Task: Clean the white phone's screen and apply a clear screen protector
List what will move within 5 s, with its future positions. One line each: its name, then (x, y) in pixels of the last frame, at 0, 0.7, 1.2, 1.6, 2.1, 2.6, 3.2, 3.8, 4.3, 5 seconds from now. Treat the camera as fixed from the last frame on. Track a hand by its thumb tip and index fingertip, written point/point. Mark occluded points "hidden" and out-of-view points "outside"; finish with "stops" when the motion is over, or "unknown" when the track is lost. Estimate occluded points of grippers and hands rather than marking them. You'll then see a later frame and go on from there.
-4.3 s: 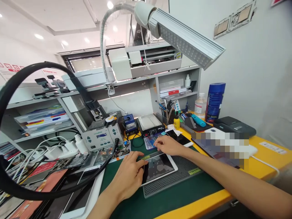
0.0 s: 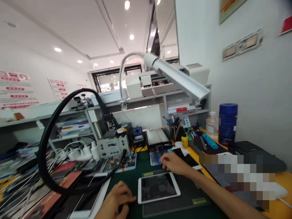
white smartphone: (158, 187) (159, 188) (159, 185) (159, 174) (158, 165) (157, 167) (158, 166) (159, 162) (159, 161) (157, 167)
right hand: (162, 162)/(160, 166) (160, 164)/(161, 170) (157, 169)/(166, 177) (158, 164)/(165, 169) (157, 155)/(163, 162) (156, 156)/(161, 164) (155, 156)/(161, 164) (157, 153)/(162, 162) (158, 152)/(163, 160) (155, 158)/(161, 165)

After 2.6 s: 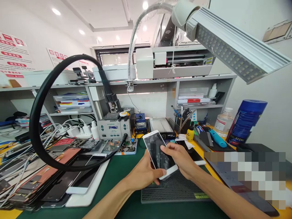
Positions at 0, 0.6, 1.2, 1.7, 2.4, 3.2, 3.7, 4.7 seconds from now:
white smartphone: (160, 155) (160, 154) (162, 151) (163, 150) (160, 155) (156, 161) (157, 162) (157, 170)
left hand: (169, 171)/(162, 151) (168, 162)/(161, 151) (161, 152)/(164, 161) (173, 174)/(168, 161) (148, 141)/(150, 154) (150, 144)/(146, 146) (145, 140)/(146, 148) (149, 143)/(149, 153)
right hand: (161, 145)/(166, 153) (161, 145)/(166, 154) (164, 142)/(167, 151) (165, 141)/(169, 149) (161, 146)/(167, 155) (157, 153)/(166, 160) (157, 152)/(165, 160) (153, 159)/(163, 166)

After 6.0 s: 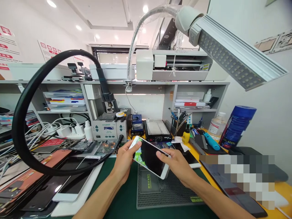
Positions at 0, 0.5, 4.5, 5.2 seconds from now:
white smartphone: (150, 158) (150, 161) (160, 143) (144, 145)
right hand: (157, 151)/(153, 157) (155, 155)/(152, 162) (163, 144)/(159, 144) (158, 152)/(155, 162)

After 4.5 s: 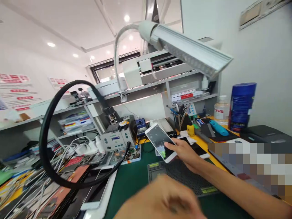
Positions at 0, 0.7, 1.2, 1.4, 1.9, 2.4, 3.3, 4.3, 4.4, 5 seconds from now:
white smartphone: (162, 142) (148, 147) (146, 150) (148, 152) (150, 154) (156, 159) (150, 156) (153, 161) (155, 162) (156, 166)
small white cleaning wipe: (191, 141) (191, 141) (187, 139) (182, 134) (150, 161) (162, 138) (145, 172) (144, 152) (147, 146) (155, 138)
right hand: (164, 143)/(162, 143) (159, 151)/(159, 161) (189, 141)/(191, 142) (183, 136)/(184, 138) (153, 165)/(153, 165) (163, 142)/(164, 142) (150, 179)/(148, 180) (144, 156)/(144, 157) (146, 150)/(146, 149) (154, 137)/(157, 140)

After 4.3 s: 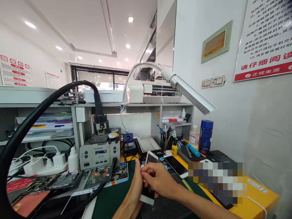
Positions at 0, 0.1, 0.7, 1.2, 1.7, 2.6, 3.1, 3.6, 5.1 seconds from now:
white smartphone: (149, 178) (151, 180) (153, 183) (149, 177) (147, 176) (148, 178) (153, 189) (153, 188) (151, 188)
small white cleaning wipe: (142, 168) (146, 162) (153, 153) (158, 155) (157, 162) (160, 156) (159, 159) stops
left hand: (139, 158)/(156, 171) (141, 158)/(156, 166) (147, 159)/(160, 167) (146, 159)/(159, 174) (148, 161)/(153, 167) (149, 162)/(153, 166) (156, 170)/(161, 175) (154, 169)/(160, 178) (149, 163)/(162, 181)
right hand: (142, 173)/(139, 174) (144, 165)/(142, 165) (153, 152)/(152, 156) (158, 153)/(158, 158) (153, 160)/(159, 163) (157, 155)/(160, 160) (156, 157)/(157, 167) (156, 158)/(158, 165) (155, 159)/(156, 164)

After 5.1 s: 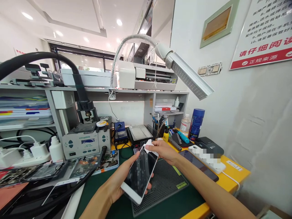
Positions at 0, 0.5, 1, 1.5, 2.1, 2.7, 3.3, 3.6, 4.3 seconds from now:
white smartphone: (141, 173) (139, 171) (136, 167) (135, 164) (133, 159) (131, 154) (134, 156) (137, 157) (142, 167)
small white cleaning wipe: (149, 145) (148, 143) (152, 144) (151, 144) (144, 157) (139, 176) (132, 180) (131, 181) (145, 145)
left hand: (140, 151)/(152, 166) (137, 149)/(151, 165) (135, 148)/(147, 161) (133, 146)/(146, 158) (130, 145)/(137, 150) (127, 142)/(137, 144) (129, 144)/(139, 145) (128, 144)/(142, 145) (136, 146)/(152, 156)
right hand: (145, 146)/(147, 151) (146, 144)/(148, 150) (151, 146)/(156, 146) (148, 144)/(148, 148) (142, 159)/(146, 164) (137, 180)/(141, 184) (131, 183)/(146, 182) (129, 183)/(143, 187) (143, 145)/(147, 160)

